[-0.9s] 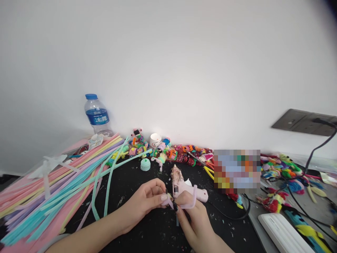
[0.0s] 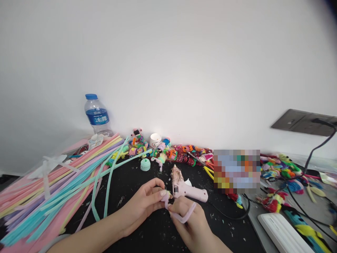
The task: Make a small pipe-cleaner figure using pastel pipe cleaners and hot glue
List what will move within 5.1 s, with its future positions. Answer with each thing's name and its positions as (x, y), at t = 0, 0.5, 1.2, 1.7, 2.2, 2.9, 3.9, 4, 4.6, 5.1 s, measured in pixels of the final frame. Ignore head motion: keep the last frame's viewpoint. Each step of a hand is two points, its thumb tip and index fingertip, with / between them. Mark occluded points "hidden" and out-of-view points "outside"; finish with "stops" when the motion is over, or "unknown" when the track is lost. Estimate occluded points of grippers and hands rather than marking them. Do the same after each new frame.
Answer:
lilac pipe-cleaner figure: (165, 198) (167, 202) (168, 200) (169, 205) (168, 208) (168, 207) (169, 212) (169, 213) (167, 198) (158, 180)
left hand: (166, 192)/(165, 191) (168, 194)/(166, 194) (169, 197)/(166, 194) (170, 202)/(168, 197) (169, 202)/(169, 202) (170, 202)/(169, 199) (172, 209)/(170, 206) (172, 210)/(170, 207) (167, 196)/(166, 195) (158, 179)/(158, 176)
right hand: (174, 210)/(168, 217) (170, 210)/(163, 214) (180, 200)/(178, 209) (178, 198)/(181, 210) (177, 198)/(180, 209) (177, 199)/(179, 210) (175, 201)/(178, 214) (175, 200)/(178, 213) (186, 189)/(185, 194) (191, 196)/(185, 179)

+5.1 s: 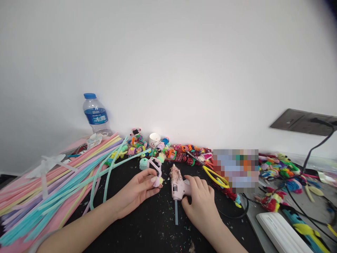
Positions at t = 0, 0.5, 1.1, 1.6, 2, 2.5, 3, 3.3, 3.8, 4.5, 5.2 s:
lilac pipe-cleaner figure: (156, 179) (155, 175) (154, 177) (155, 177) (154, 175) (154, 175) (152, 173) (153, 175) (154, 176) (154, 175) (153, 174)
pale pink hot glue gun: (181, 188) (189, 181) (186, 184) (184, 184) (185, 184) (182, 186) (185, 184) stops
left hand: (157, 178)/(157, 176) (154, 174)/(154, 173) (154, 175)/(155, 175) (155, 176)/(156, 176) (153, 173)/(155, 172) (153, 173)/(155, 171) (152, 173)/(154, 169) (153, 174)/(155, 171) (154, 175)/(156, 171) (152, 174)/(154, 169) (152, 172)/(153, 169)
right hand: (190, 196)/(184, 179) (182, 188)/(178, 181) (178, 191)/(173, 178) stops

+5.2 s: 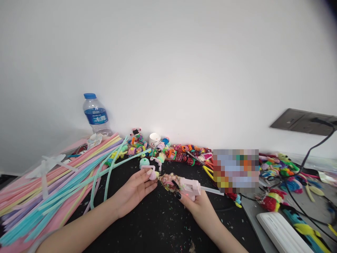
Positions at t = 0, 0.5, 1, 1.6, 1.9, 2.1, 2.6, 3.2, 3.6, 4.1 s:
lilac pipe-cleaner figure: (153, 174) (153, 175) (153, 177) (155, 182) (155, 182) (154, 180) (153, 179) (153, 179) (153, 181) (155, 183)
left hand: (152, 172)/(153, 168) (153, 173)/(154, 169) (153, 175)/(155, 171) (154, 178)/(157, 176) (154, 178)/(157, 176) (154, 177)/(156, 174) (153, 175)/(155, 173) (153, 176)/(156, 173) (154, 177)/(156, 175) (154, 179)/(157, 177)

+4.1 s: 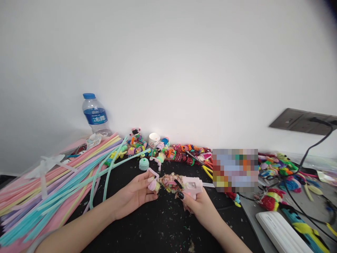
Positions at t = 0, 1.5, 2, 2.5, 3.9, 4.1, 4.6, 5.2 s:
lilac pipe-cleaner figure: (154, 183) (150, 174) (160, 192) (165, 209) (164, 196) (164, 195) (163, 195) (163, 192)
left hand: (153, 178)/(156, 177) (151, 172)/(146, 175) (161, 194)/(160, 188) (166, 215)/(171, 207) (164, 192)/(161, 190) (164, 191)/(162, 189) stops
right hand: (179, 192)/(175, 183) (184, 192)/(182, 188) (190, 194)/(183, 178) (178, 211)/(172, 208) (180, 207)/(177, 208) (178, 208)/(174, 211) (175, 211)/(169, 207) (179, 198)/(174, 200)

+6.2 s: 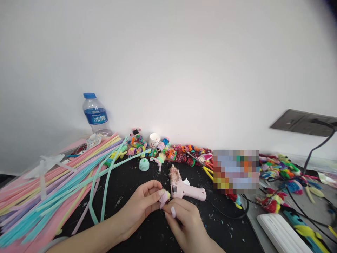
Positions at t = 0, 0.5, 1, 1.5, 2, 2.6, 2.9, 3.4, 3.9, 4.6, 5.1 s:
lilac pipe-cleaner figure: (164, 198) (166, 197) (168, 211) (167, 204) (167, 204) (169, 203) (168, 204) (167, 208) (162, 188) (156, 177) (156, 178)
pale pink hot glue gun: (181, 188) (181, 188) (181, 188) (181, 188) (181, 188) (181, 188) (181, 188) (181, 188) (180, 188) (192, 182) (187, 187)
left hand: (164, 191)/(163, 189) (166, 193)/(163, 189) (169, 211)/(169, 204) (168, 201)/(166, 196) (169, 199)/(166, 195) (169, 211)/(168, 201) (169, 211)/(167, 202) (169, 215)/(168, 208) (164, 191)/(163, 186) (156, 177)/(155, 173) (156, 179)/(155, 175)
right hand: (168, 211)/(161, 218) (177, 200)/(177, 210) (176, 199)/(178, 213) (176, 210)/(177, 223) (170, 217)/(168, 229) (178, 206)/(183, 220) (177, 202)/(182, 216) (177, 198)/(182, 213) (190, 190)/(185, 181) (185, 188)/(182, 180) (179, 194)/(175, 184)

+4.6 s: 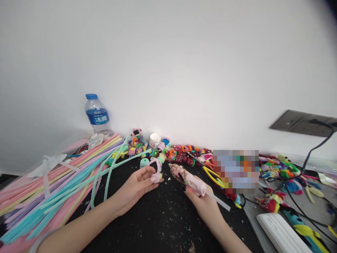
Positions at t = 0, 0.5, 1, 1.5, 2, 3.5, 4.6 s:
pale pink hot glue gun: (191, 181) (187, 185) stops
right hand: (185, 187)/(182, 180) (179, 193)/(175, 183) (179, 192)/(175, 181) (180, 192)/(176, 181) (178, 193)/(174, 183) stops

